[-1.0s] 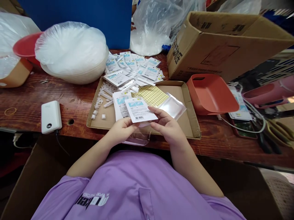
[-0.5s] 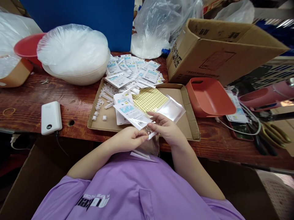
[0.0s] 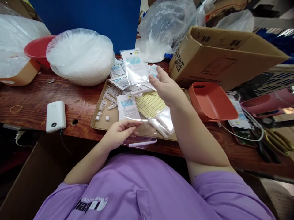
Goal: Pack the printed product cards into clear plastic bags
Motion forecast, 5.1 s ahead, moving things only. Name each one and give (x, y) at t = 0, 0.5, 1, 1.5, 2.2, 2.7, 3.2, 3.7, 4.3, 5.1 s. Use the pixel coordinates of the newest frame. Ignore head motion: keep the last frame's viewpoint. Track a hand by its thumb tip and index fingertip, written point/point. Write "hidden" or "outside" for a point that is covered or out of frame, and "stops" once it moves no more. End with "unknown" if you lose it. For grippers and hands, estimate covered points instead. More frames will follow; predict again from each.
printed product card: (134, 97) (132, 78) stops
printed product card: (129, 108) (128, 109) (140, 112) (144, 133) (157, 128) (152, 126) (153, 125) (140, 117) (140, 135) (150, 140)
clear plastic bag: (135, 97) (132, 78) stops
clear plastic bag: (139, 127) (94, 107) (94, 106) (115, 106) (118, 106) (114, 103) (116, 105) (113, 101) (132, 112) (149, 125)
left hand: (138, 128)/(139, 123) (100, 113)/(95, 104) (102, 113)/(100, 108) (122, 117)/(125, 107) (127, 120)/(130, 108) (125, 115)/(130, 105) (124, 113)/(132, 108) (129, 113)/(133, 104) (134, 128)/(140, 124) (139, 131)/(143, 125)

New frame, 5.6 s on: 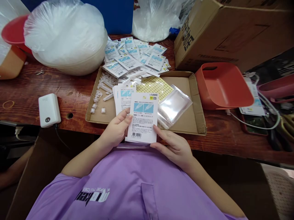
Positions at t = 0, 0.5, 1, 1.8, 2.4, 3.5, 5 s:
printed product card: (143, 118) (143, 110) (131, 104) (128, 102) (112, 84) (104, 52) (104, 52)
printed product card: (126, 99) (126, 99) hidden hidden hidden (139, 98) (126, 119)
clear plastic bag: (143, 111) (143, 110) (130, 103) (127, 104) (114, 87) (104, 52) (104, 52)
clear plastic bag: hidden hidden (142, 148) (135, 148) (129, 142) (91, 104) (112, 97)
left hand: (134, 114)/(138, 108) (138, 127)/(127, 103) (141, 131)/(142, 115) (136, 138)/(142, 118) (128, 128)/(129, 108) (94, 110)/(92, 101) (108, 107)/(116, 100)
right hand: (151, 143)/(150, 125) (154, 131)/(152, 124) (146, 125)/(152, 101) (132, 131)/(122, 100) (122, 107)/(123, 83) (141, 97)/(141, 97) (138, 141)/(135, 107)

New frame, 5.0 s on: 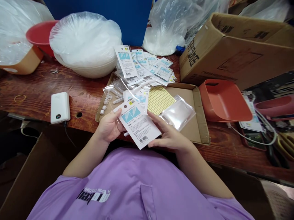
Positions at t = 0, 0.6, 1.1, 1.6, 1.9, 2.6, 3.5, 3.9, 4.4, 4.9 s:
printed product card: (137, 123) (138, 105) (144, 103) (143, 63) (148, 64) hidden hidden hidden hidden hidden
printed product card: hidden hidden hidden (137, 105) (140, 104) (136, 104) (222, 136) (224, 138) (185, 149) (179, 144)
clear plastic bag: (125, 101) (137, 102) (144, 105) (143, 66) (148, 66) hidden hidden hidden hidden hidden
clear plastic bag: hidden hidden hidden hidden hidden hidden (179, 115) (179, 113) (171, 100) (154, 96)
left hand: (123, 110)/(130, 103) (139, 138)/(146, 115) (149, 142)/(159, 121) (131, 110)/(125, 97) (136, 117)/(132, 105) (130, 117)/(125, 106) (182, 121)/(169, 108) (176, 103)/(169, 106) (170, 108)/(170, 102) (156, 104)/(160, 102)
right hand: (149, 145)/(147, 112) (140, 135)/(160, 103) (145, 130)/(159, 106) (150, 78)/(155, 68) (144, 106)/(151, 104) (140, 105)/(140, 101) (221, 136)/(218, 131) (223, 138)/(220, 132) (188, 146)/(179, 134) (183, 139)/(177, 129)

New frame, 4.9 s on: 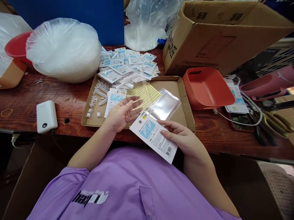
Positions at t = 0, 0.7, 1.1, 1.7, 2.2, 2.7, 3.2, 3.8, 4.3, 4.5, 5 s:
printed product card: (155, 136) (148, 135) (146, 133) (136, 118) (128, 123) (128, 124) (129, 112) (131, 107) (120, 107) (119, 107) (109, 55)
clear plastic bag: (130, 93) (118, 87) (116, 89) (116, 95) (118, 98) (122, 103) (127, 106) (132, 107) (122, 110) (121, 109) (109, 57)
clear plastic bag: hidden hidden hidden hidden hidden hidden hidden hidden (127, 138) (123, 137) (98, 121)
left hand: (133, 100)/(137, 98) (126, 99)/(132, 95) (126, 103)/(132, 97) (130, 108)/(135, 102) (127, 121)/(131, 117) (128, 120)/(134, 115) (127, 116)/(136, 113) (131, 119)/(133, 111) (130, 131)/(136, 122) (123, 134)/(135, 124) (99, 122)/(102, 112)
right hand: (162, 131)/(158, 122) (157, 130)/(152, 120) (154, 127)/(150, 118) (147, 116)/(147, 108) (141, 122)/(146, 114) (134, 148)/(132, 115) (133, 131)/(136, 118) (137, 125)/(138, 117) (131, 118)/(126, 109) (128, 123)/(121, 112) (118, 73)/(116, 65)

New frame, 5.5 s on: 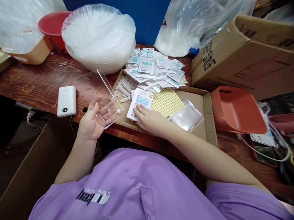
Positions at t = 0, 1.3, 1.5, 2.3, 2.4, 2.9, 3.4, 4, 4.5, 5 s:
printed product card: (141, 105) (137, 134) (137, 128) (144, 125) (141, 123) (141, 109) (141, 108) (140, 105) (154, 62) (155, 74)
clear plastic bag: (99, 98) (114, 92) (113, 94) (116, 93) (119, 96) (140, 100) (140, 103) (140, 107) (153, 64) (155, 75)
left hand: (100, 104)/(102, 96) (109, 98)/(122, 93) (106, 96)/(120, 92) (111, 98)/(122, 91) (114, 99)/(125, 93) (137, 111)/(147, 107) (133, 140)/(146, 115) (149, 136)/(158, 117) (137, 103)/(134, 89) (136, 109)/(130, 114)
right hand: (137, 122)/(134, 109) (158, 144)/(152, 147) (157, 141)/(152, 142) (162, 140)/(155, 138) (158, 141)/(151, 137) (144, 133)/(135, 123) (146, 133)/(138, 126) (149, 120)/(142, 108) (150, 74)/(149, 66) (144, 124)/(137, 110)

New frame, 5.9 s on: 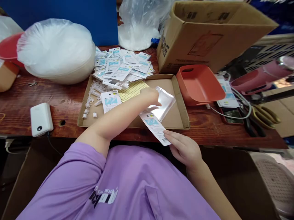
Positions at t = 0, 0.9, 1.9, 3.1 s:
printed product card: (156, 128) (163, 120) (148, 105) (103, 71)
clear plastic bag: (161, 103) (163, 97) (149, 98) (103, 72)
left hand: (161, 106)/(152, 97) (159, 93)/(159, 95) (142, 118)/(153, 98) (113, 116)/(107, 103)
right hand: (172, 140)/(162, 134) (171, 133)/(163, 127) (156, 125)/(149, 118) (111, 79)/(116, 62)

